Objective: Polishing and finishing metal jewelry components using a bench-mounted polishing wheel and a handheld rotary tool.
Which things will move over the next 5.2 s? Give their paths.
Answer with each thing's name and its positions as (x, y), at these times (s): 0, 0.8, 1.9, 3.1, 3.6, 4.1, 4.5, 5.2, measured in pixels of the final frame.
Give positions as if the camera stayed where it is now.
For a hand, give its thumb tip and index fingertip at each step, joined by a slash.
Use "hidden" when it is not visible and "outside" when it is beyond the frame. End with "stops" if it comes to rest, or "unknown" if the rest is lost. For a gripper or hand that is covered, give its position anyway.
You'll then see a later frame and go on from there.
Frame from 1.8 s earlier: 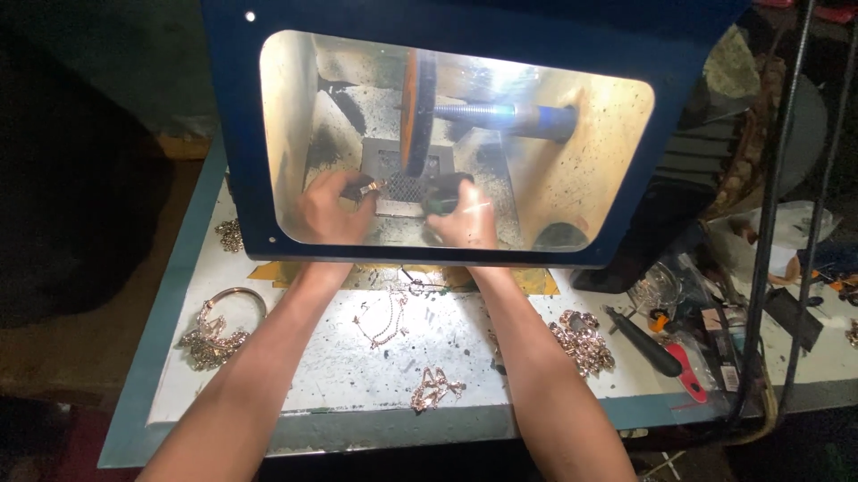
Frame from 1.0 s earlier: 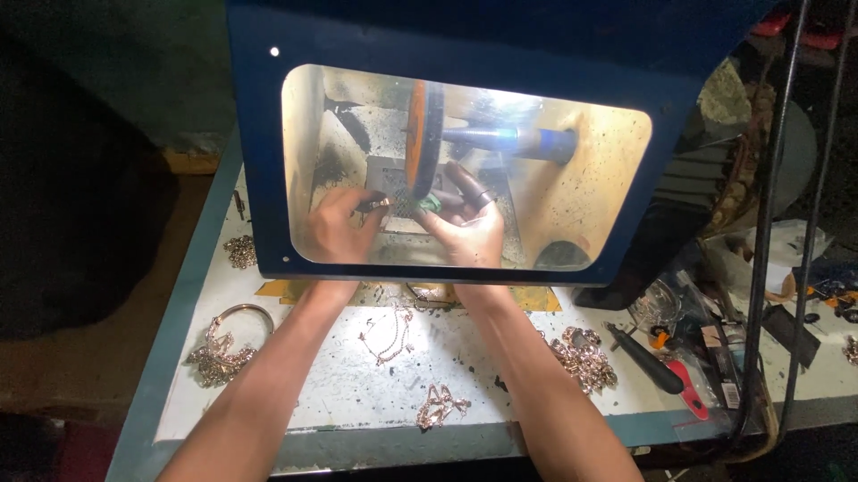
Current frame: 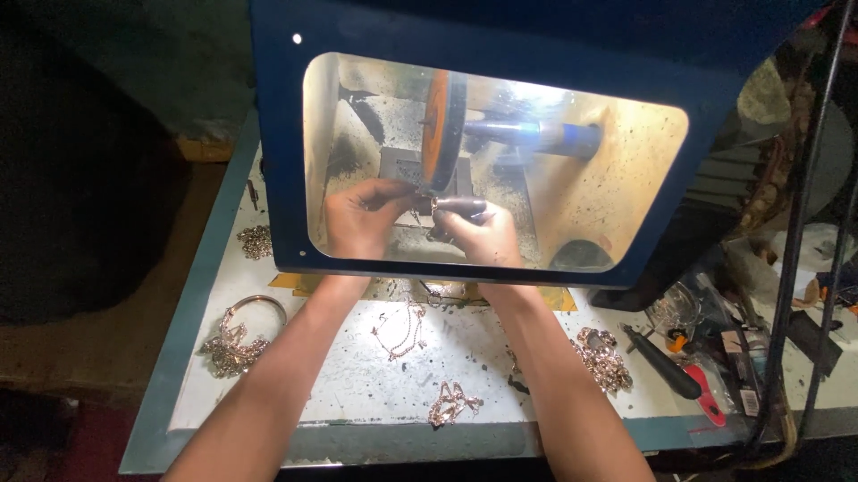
rose-gold link bracelet: (426, 204) (432, 203) (439, 206) (478, 325) (485, 322) (484, 318) (474, 321) (500, 339)
left hand: (416, 195)/(414, 184) (414, 188)/(424, 173) (422, 191)/(427, 178) (454, 341)/(465, 299) (458, 330)/(467, 289) (462, 326)/(471, 289) (462, 315)/(471, 286) (434, 221)/(439, 221)
right hand: (430, 213)/(432, 201) (439, 207)/(444, 199) (439, 208)/(444, 200) (477, 341)/(491, 326) (495, 334)/(513, 318) (509, 330)/(520, 304) (496, 344)/(512, 303) (520, 331)/(525, 302)

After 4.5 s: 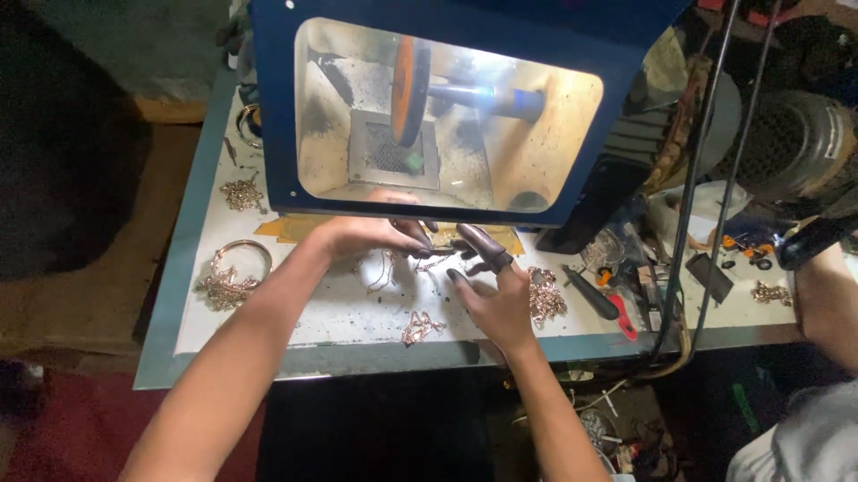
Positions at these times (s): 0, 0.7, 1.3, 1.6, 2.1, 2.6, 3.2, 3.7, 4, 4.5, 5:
rose-gold link bracelet: (436, 258) (457, 269) (481, 288) stops
thin rose-gold chain bracelet: (424, 325) (424, 325) (424, 325) (424, 325) (424, 325) (424, 325) (424, 325) (420, 321) (425, 315) (432, 271) (420, 255)
left hand: (426, 253)/(434, 230) (400, 172)/(405, 173) (374, 149)/(391, 162) (375, 146)/(388, 167) (374, 144)/(387, 165) (366, 146)/(374, 175) (372, 149)/(382, 173) (376, 151)/(382, 177) (398, 167)/(402, 184) (435, 241)/(449, 242) (409, 229)/(434, 201)
right hand: (454, 275)/(467, 241) (472, 262)/(477, 237) (485, 281)/(493, 268) (501, 289)/(511, 263) (517, 274)/(535, 255) (505, 313)/(525, 293) (429, 330)/(440, 293) (443, 320)/(457, 277) (441, 296)/(456, 256) (445, 257)/(459, 229) (441, 253)/(461, 221)

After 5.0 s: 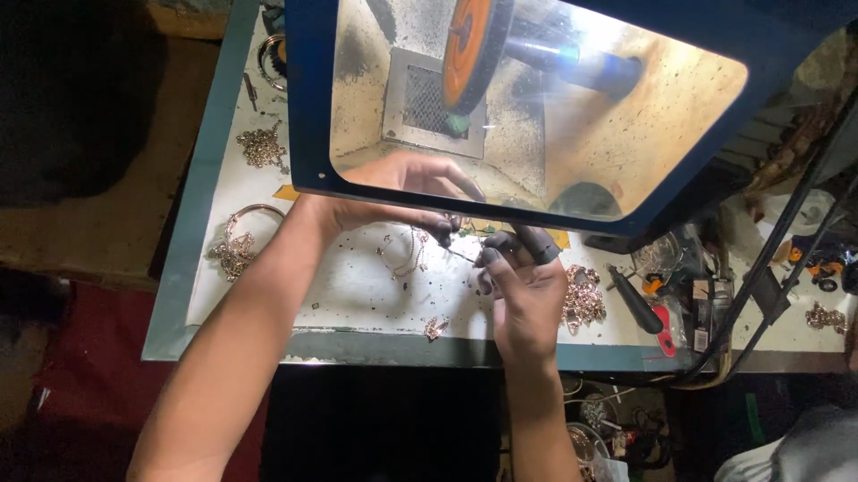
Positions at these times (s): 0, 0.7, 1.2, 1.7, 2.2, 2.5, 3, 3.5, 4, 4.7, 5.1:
thin rose-gold chain bracelet: (459, 249) (405, 221) (406, 219) (434, 188) (420, 136) (424, 130) (432, 133) (438, 134) (427, 136) (441, 131) (441, 129)
left hand: (455, 232)/(487, 196) (436, 213)/(467, 184) (439, 203)/(460, 173) (442, 188)/(452, 179) (412, 115)/(424, 103) (413, 117)/(421, 99) (434, 132)/(433, 116) (443, 132)/(443, 110) (437, 127)/(438, 114) (439, 124)/(432, 94) (438, 121)/(429, 93)
right hand: (484, 253)/(511, 215) (451, 339)/(462, 277) (441, 342)/(438, 282) (444, 245)/(493, 168) (423, 140)/(451, 106) (431, 135)/(460, 99) (445, 130)/(480, 99) (441, 129)/(484, 100) (416, 133)/(430, 112) (443, 117)/(438, 121) (447, 113)/(440, 126)

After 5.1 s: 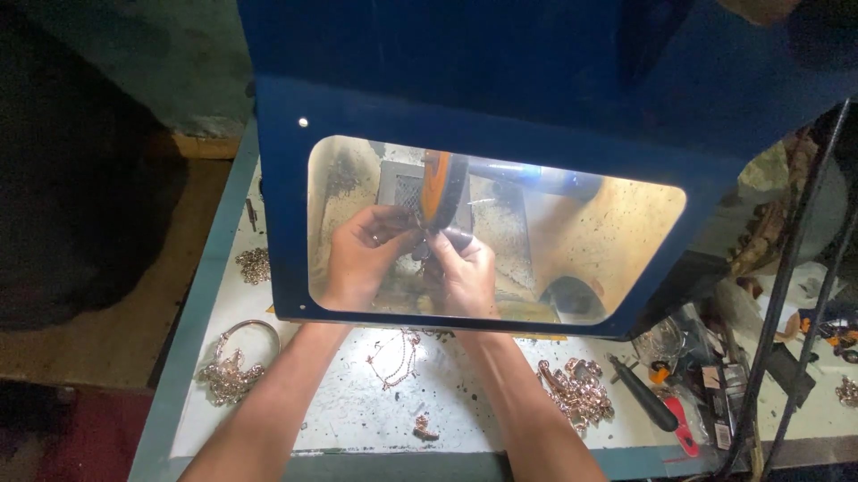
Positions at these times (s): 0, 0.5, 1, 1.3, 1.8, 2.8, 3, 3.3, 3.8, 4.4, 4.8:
thin rose-gold chain bracelet: (424, 238) (426, 239) (418, 254) (415, 255) (423, 250) (424, 243) (424, 242) (419, 238) (421, 253) (422, 241) (426, 241)
left hand: (418, 235)/(409, 209) (425, 250)/(416, 219) (421, 259)/(423, 237) (416, 248)/(420, 229) (427, 243)/(429, 226) (419, 234)/(414, 216) (416, 233)/(409, 215) (416, 233)/(411, 214) (420, 258)/(415, 223) (412, 243)/(411, 221) (412, 239)/(409, 218)
right hand: (425, 228)/(421, 239) (420, 237)/(417, 249) (416, 249)/(410, 252) (413, 254)/(408, 262) (428, 242)/(425, 250) (435, 234)/(433, 239) (431, 233)/(428, 239) (411, 234)/(403, 238) (422, 238)/(430, 226) (433, 240)/(446, 212) (441, 247)/(449, 210)

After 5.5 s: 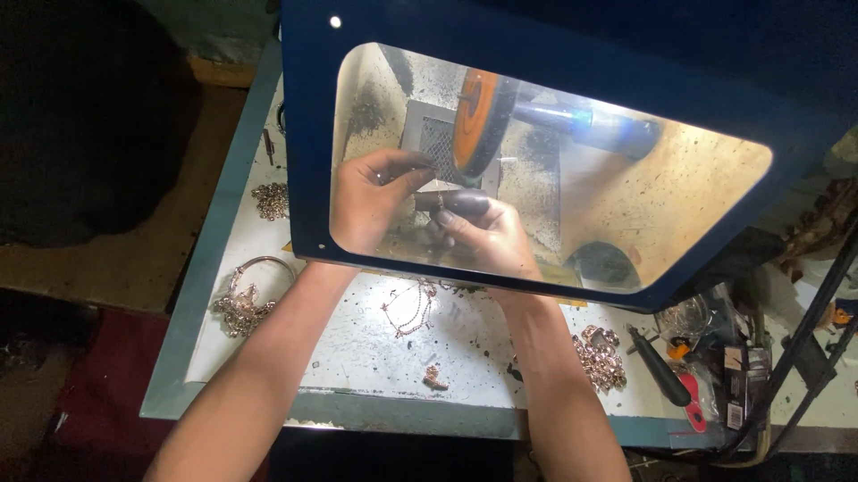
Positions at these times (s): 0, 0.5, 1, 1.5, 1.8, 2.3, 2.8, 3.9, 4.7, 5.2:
thin rose-gold chain bracelet: (440, 202) (454, 190) (458, 186) (458, 187) (460, 190) (461, 191) (457, 187) (450, 189) (461, 192) (464, 197)
left hand: (435, 170)/(429, 152) (445, 185)/(449, 166) (445, 192)/(449, 168) (451, 193)/(454, 173) (452, 185)/(451, 166) (451, 184)/(451, 167) (454, 179)/(449, 168) (435, 170)/(442, 160) (448, 195)/(451, 181) (447, 191)/(455, 176)
right hand: (424, 212)/(428, 201) (449, 183)/(447, 179) (452, 178)/(449, 181) (458, 185)/(455, 183) (459, 196)/(457, 186) (458, 197)/(452, 185) (456, 183)/(452, 181) (443, 204)/(434, 193) (461, 195)/(454, 190) (462, 209)/(456, 191)

